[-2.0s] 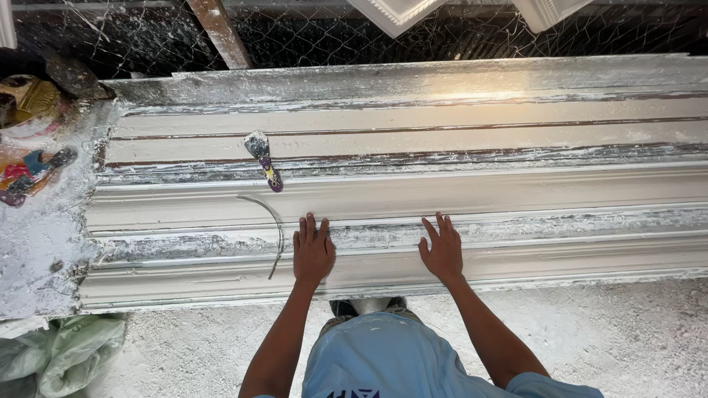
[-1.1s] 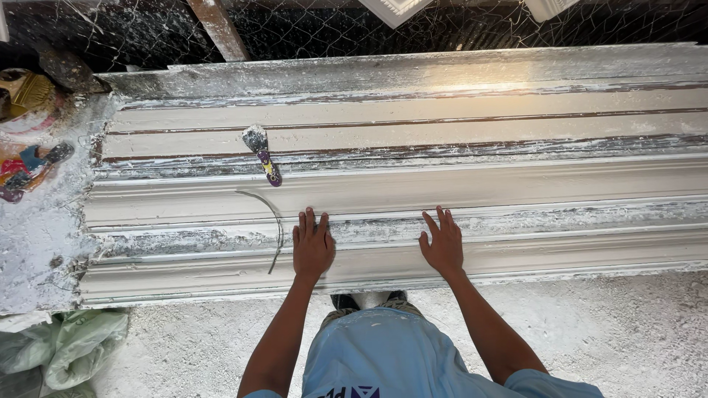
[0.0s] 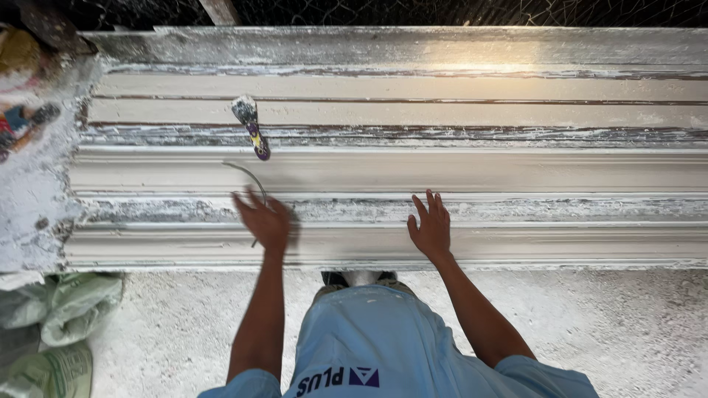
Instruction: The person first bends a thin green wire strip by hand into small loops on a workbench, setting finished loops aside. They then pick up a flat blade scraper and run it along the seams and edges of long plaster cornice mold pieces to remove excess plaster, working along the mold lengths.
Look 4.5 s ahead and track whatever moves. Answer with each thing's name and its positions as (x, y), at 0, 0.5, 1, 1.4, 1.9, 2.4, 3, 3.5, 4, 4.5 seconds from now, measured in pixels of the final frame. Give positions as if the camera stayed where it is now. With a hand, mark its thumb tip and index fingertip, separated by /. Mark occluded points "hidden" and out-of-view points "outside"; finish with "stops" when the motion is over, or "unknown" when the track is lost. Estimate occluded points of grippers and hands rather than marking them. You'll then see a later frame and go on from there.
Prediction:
thin green wire strip: (262, 190) (295, 197) (378, 202) (351, 195) (336, 208) (332, 200) (329, 201) (329, 200) (328, 199) (388, 192)
left hand: (272, 194)/(247, 182) (284, 212)/(283, 213) (362, 232)/(356, 234) (340, 201)/(340, 192) (340, 199)/(341, 201) (329, 193)/(331, 185) (327, 201)/(327, 193) (325, 186)/(329, 183) (326, 186)/(325, 184) (300, 181)/(299, 184)
right hand: (408, 214)/(412, 192) (411, 217)/(409, 204) (379, 196)/(372, 197) (349, 203)/(355, 206) (344, 200)/(345, 188) (340, 190)/(340, 188) (333, 195)/(337, 196) (336, 188)/(336, 190) (332, 188)/(335, 190) (438, 179)/(433, 182)

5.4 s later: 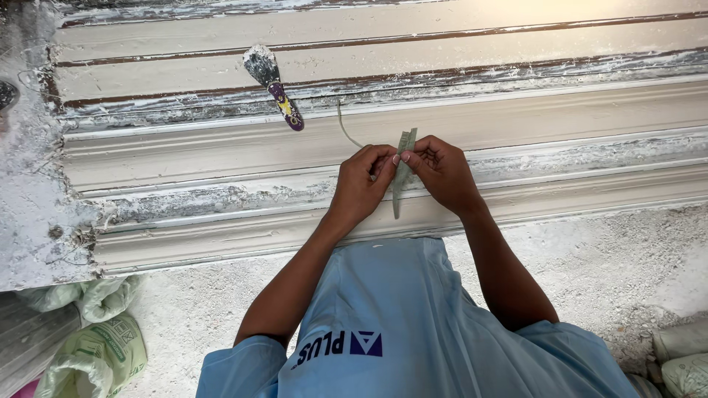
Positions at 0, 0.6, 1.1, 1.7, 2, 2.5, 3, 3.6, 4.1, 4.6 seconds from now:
thin green wire strip: (400, 174) (397, 165) (397, 163) (446, 195) (406, 200) (412, 199) (406, 168) (593, 219) (413, 169) (407, 186)
thin green wire strip: hidden hidden hidden (358, 163) (345, 151) stops
left hand: (397, 160)/(397, 152) (390, 164)/(388, 161) (390, 165)/(382, 163) (344, 125)/(334, 110) (403, 165)/(405, 153) (403, 156)/(400, 148) (401, 154)/(397, 147) (323, 126)/(322, 127) (401, 179)/(403, 163) (390, 154)/(401, 164)
right hand: (408, 156)/(406, 155) (398, 161)/(399, 162) (403, 174)/(409, 175) (468, 152)/(457, 148) (415, 158)/(414, 156) (412, 156)/(413, 150) (408, 154)/(409, 151) outside/(696, 203) (435, 130)/(424, 137) (429, 132)/(417, 143)

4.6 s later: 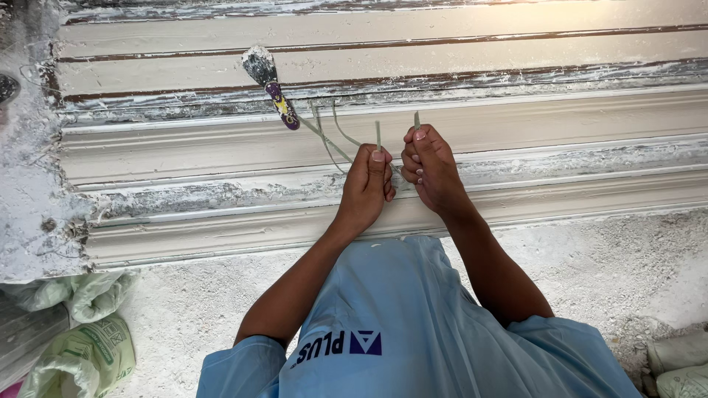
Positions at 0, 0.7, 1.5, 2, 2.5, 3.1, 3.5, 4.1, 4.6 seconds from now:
thin green wire strip: (399, 184) (410, 164) (445, 132) (432, 141) (421, 169) (433, 168) (444, 166) (441, 165) (440, 159)
left hand: (382, 151)/(393, 162) (407, 160)/(404, 144) (420, 155)/(420, 153) (425, 170)/(421, 167) (442, 201)/(443, 204) (427, 155)/(432, 161) (442, 157)/(442, 157) (435, 166)/(438, 164) (440, 160)/(437, 161)
right hand: (421, 132)/(409, 142) (416, 146)/(403, 150) (425, 154)/(411, 150) (425, 149)/(420, 149) (434, 196)/(427, 198) (443, 162)/(444, 159) (449, 165)/(458, 162) (443, 156)/(447, 149) (443, 160)/(445, 154)

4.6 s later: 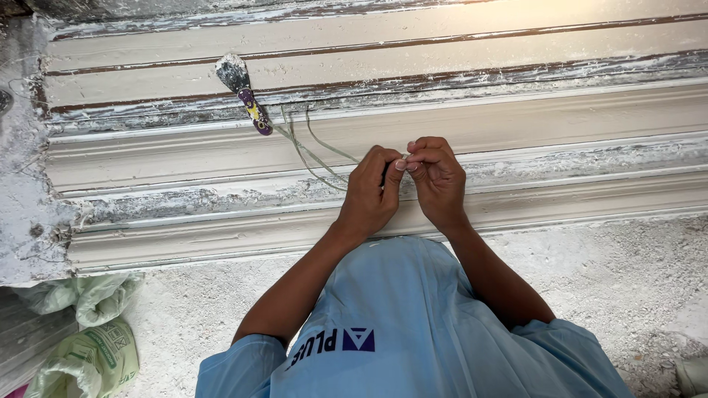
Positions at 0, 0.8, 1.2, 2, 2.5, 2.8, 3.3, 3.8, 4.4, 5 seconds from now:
thin green wire strip: (404, 161) (404, 157) (400, 161) (398, 157) (398, 162) (413, 179) (397, 171) (374, 170) (379, 173) (399, 184)
left hand: (402, 162)/(401, 163) (403, 170)/(401, 150) (392, 163)/(394, 180) (386, 177)/(397, 172) (381, 169)/(399, 169) (403, 195)/(409, 195) (379, 181)/(397, 190) (366, 152)/(367, 144) (371, 150)/(376, 142) (390, 182)/(388, 183)
right hand: (408, 162)/(409, 156) (430, 143)/(430, 139) (414, 166)/(408, 174) (438, 145)/(433, 149) (440, 150)/(447, 153) (432, 163)/(436, 161) (434, 152)/(436, 153) (404, 185)/(411, 185) (398, 197)/(407, 195) (419, 180)/(429, 178)

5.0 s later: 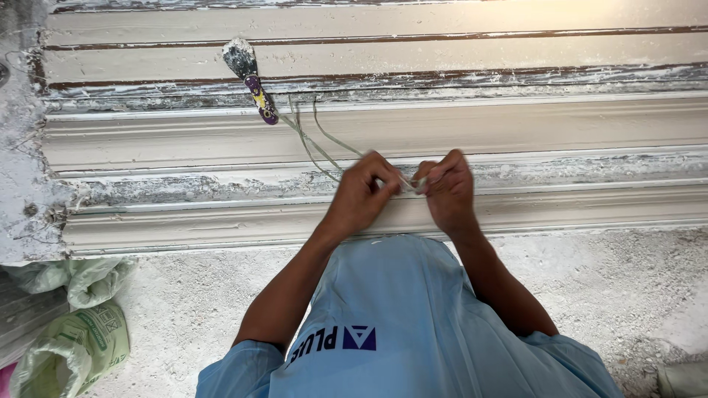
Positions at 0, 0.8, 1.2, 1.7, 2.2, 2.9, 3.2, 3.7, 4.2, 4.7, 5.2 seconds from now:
thin green wire strip: (410, 184) (389, 171) (366, 183) (238, 132) (232, 134) stops
thin green wire strip: (310, 155) (310, 155) (310, 155) (315, 163) (288, 182) (273, 192) (261, 164) (265, 161) (281, 198) (270, 130) (268, 131)
left hand: (396, 179)/(395, 180) (382, 160)/(372, 166) (357, 184)/(352, 184) (240, 146)/(249, 144) (304, 172)/(312, 167) (271, 162)/(288, 170) (287, 174)/(298, 188) (282, 168)/(287, 166) (272, 194)/(290, 178) (264, 151)/(273, 147) (284, 163)/(291, 158)
right hand: (427, 179)/(437, 178) (411, 169)/(415, 171) (398, 164)/(401, 166) (332, 180)/(339, 167) (327, 216)/(331, 208) (327, 159)/(312, 168) (307, 149)/(290, 153) (303, 142)/(295, 160) (308, 189)/(303, 199) (319, 146)/(313, 129) (293, 146)/(286, 145)

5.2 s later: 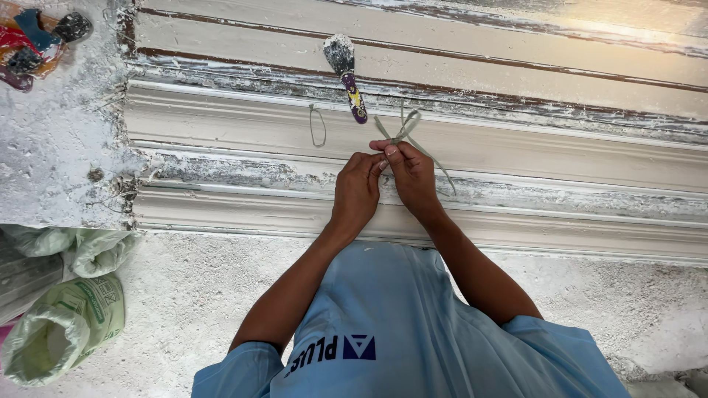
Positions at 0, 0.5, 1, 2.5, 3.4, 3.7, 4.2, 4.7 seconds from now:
thin green wire strip: (400, 136) (388, 150) hidden (304, 203) (355, 188) (372, 176) (367, 172) (314, 193)
left hand: (380, 164)/(384, 160) (386, 184)/(389, 175) (391, 208)/(398, 207) (304, 206)/(307, 196) (352, 183)/(360, 183) (368, 173)/(374, 173) (368, 171)/(376, 172) (326, 198)/(323, 188)
right hand: (390, 149)/(377, 146) (392, 164)/(388, 168) (397, 204)/(389, 203) (316, 191)/(314, 184) (363, 187)/(358, 176) (378, 168)/(375, 167) (381, 164)/(378, 161) (340, 164)/(345, 161)

